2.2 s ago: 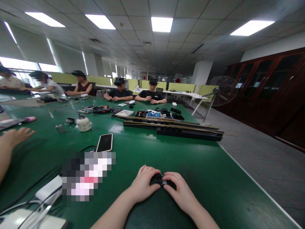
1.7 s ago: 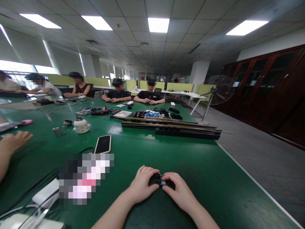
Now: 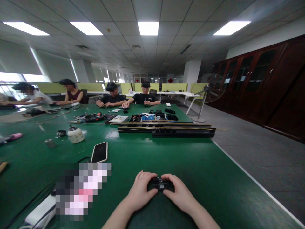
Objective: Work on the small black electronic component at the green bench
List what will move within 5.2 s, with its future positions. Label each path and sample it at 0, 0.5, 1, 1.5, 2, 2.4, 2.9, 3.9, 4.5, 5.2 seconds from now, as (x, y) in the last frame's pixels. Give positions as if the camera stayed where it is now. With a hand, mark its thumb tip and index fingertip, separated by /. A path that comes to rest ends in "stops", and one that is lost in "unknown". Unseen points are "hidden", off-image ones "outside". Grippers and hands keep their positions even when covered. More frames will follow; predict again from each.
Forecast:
small gray metal part: (161, 186) (161, 187) (161, 186) (161, 187) (161, 184) (165, 178) (169, 173) (175, 168) (173, 170) (160, 183)
right hand: (167, 192)/(161, 179) (167, 192)/(162, 180) (165, 190)/(161, 180) (162, 192)/(160, 184) (163, 187)/(160, 182) (166, 182)/(165, 178) (169, 175)/(169, 171) (178, 167)/(176, 165) (173, 171)/(174, 169) (161, 188)/(158, 182)

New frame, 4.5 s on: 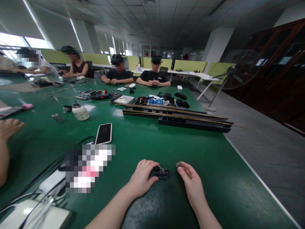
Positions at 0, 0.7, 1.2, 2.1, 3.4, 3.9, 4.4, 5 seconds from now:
small gray metal part: (179, 165) (163, 175) (163, 177) (162, 174) (164, 176) (169, 171) (172, 168) (177, 166)
right hand: (179, 167)/(179, 163) (164, 180)/(161, 174) (166, 182)/(163, 171) (166, 178)/(164, 171) (165, 180)/(164, 175) (170, 175)/(169, 169) (173, 171)/(173, 166) (178, 168)/(177, 162)

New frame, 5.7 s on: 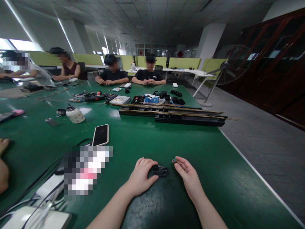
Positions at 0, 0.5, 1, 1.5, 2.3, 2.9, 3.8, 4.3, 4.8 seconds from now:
small gray metal part: (174, 161) (170, 164) (162, 174) (161, 171) (160, 172) (161, 172) (162, 175) (162, 175) (172, 164)
right hand: (175, 163)/(175, 158) (170, 168)/(171, 162) (163, 178)/(159, 172) (165, 176)/(162, 166) (165, 176)/(162, 165) (165, 176)/(162, 166) (163, 179)/(160, 173) (163, 178)/(160, 173) (171, 167)/(171, 161)

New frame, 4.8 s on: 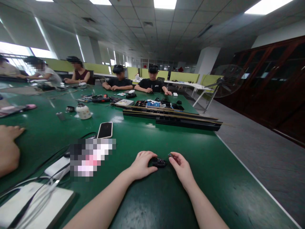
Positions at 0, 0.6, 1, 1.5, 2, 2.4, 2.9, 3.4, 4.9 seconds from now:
small gray metal part: (170, 155) (171, 153) (174, 152) (172, 152) (160, 160) (158, 165) stops
left hand: (156, 169)/(157, 158) (154, 164)/(157, 155) (156, 166)/(157, 160) (153, 164)/(157, 155) (153, 165)/(157, 157) (153, 165)/(157, 158) (154, 166)/(157, 158) (154, 168)/(157, 160) (155, 169)/(156, 158)
right hand: (169, 157)/(170, 154) (172, 154)/(172, 150) (175, 152)/(174, 150) (172, 153)/(173, 151) (161, 164)/(159, 160) (159, 168)/(157, 164) (160, 168)/(157, 164) (163, 169)/(160, 159) (163, 167)/(161, 158)

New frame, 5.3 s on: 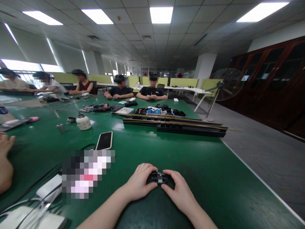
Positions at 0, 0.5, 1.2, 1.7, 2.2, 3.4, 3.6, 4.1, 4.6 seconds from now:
small gray metal part: (160, 180) (162, 182) (162, 180) (167, 172) (171, 168) (174, 166) (174, 166) (173, 166) (166, 170)
right hand: (165, 184)/(162, 173) (163, 186)/(161, 180) (163, 184)/(162, 180) (167, 175)/(167, 171) (170, 170)/(170, 166) (176, 166)/(175, 164) (176, 166)/(175, 164) (174, 168)/(174, 164) (167, 173)/(167, 168)

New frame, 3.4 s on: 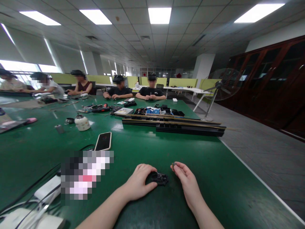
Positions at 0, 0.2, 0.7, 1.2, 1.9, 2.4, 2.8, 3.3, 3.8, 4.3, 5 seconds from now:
small gray metal part: (173, 165) (173, 165) (172, 166) (165, 170) (161, 181) stops
right hand: (175, 165)/(173, 163) (175, 165)/(174, 163) (172, 167)/(172, 163) (166, 173)/(165, 167) (161, 186)/(158, 177) (161, 183)/(158, 178) (163, 186)/(160, 177) (164, 185)/(161, 173) stops

